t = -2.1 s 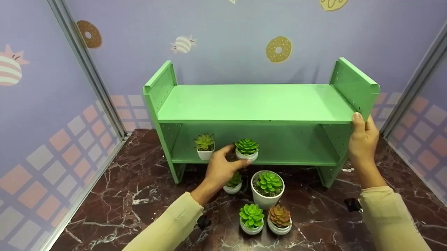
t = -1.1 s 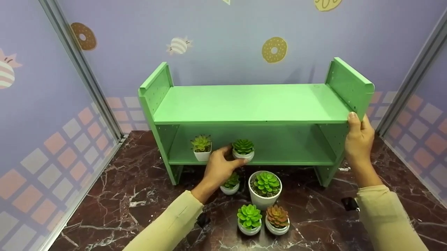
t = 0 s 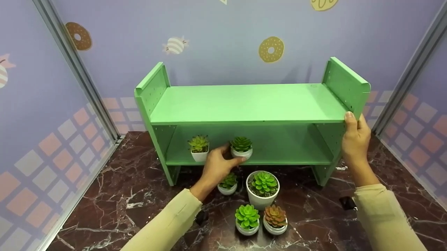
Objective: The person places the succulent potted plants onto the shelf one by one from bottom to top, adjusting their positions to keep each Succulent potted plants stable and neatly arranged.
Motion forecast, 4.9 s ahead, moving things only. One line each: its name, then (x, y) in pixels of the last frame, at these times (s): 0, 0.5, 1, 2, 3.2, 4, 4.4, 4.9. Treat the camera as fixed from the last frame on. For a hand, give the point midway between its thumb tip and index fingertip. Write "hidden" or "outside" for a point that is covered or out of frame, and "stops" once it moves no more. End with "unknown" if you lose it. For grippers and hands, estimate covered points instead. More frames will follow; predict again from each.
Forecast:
left hand: (238, 147) (233, 150) (229, 157) (242, 180) (252, 181) (258, 183) stops

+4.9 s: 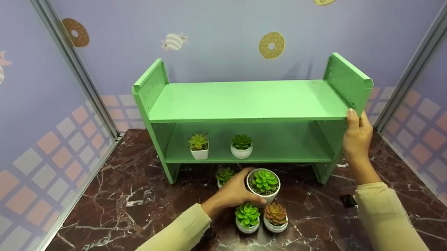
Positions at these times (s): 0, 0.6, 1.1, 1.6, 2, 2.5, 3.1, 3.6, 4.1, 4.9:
succulent in large white pot: (263, 185) (265, 184) (265, 182) (267, 183) (267, 182) (267, 182) (267, 181) (268, 179) (269, 177) (272, 173)
left hand: (259, 183) (261, 181) (261, 180) (263, 180) (263, 179) (263, 177) (263, 175) (264, 173) (265, 171) (268, 166)

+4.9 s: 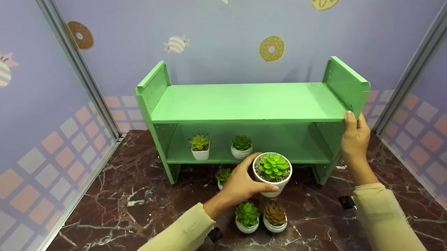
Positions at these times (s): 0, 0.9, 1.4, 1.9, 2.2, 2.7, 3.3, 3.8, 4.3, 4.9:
succulent in large white pot: (272, 173) (276, 167) (279, 163) (284, 160) (284, 159) (283, 153) (286, 152) (290, 150) (293, 147) (294, 144)
left hand: (267, 166) (271, 160) (273, 156) (278, 153) (279, 152) (277, 147) (282, 145) (285, 144) (288, 140) (290, 137)

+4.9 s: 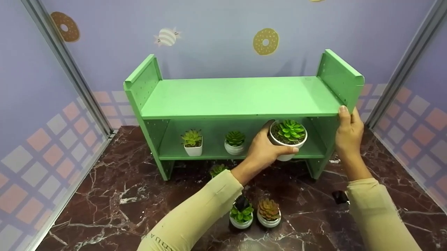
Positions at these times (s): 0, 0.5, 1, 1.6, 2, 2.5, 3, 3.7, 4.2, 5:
left hand: (284, 132) (284, 130) (283, 127) (283, 127) (285, 127) (280, 129) (279, 134) (277, 137) (278, 145) (271, 159)

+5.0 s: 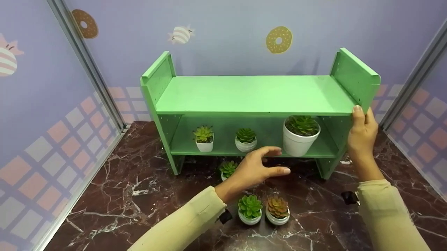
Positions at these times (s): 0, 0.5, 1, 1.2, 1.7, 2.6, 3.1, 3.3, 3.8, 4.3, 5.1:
left hand: (282, 156) (266, 161) (256, 162) (250, 162) (238, 163) (225, 164) (227, 167) (227, 168) stops

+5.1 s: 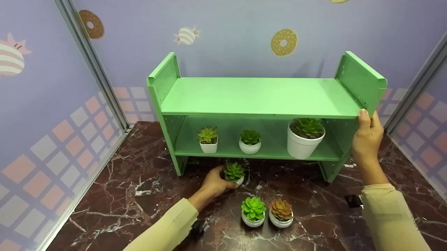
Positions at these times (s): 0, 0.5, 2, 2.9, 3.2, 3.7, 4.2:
small light green succulent in round white pot: (234, 174) (236, 175) (236, 180) (237, 177) (234, 175) (233, 168) (228, 155)
left hand: (231, 172) (232, 173) (230, 177) (233, 172) (231, 170) (230, 164) (225, 153)

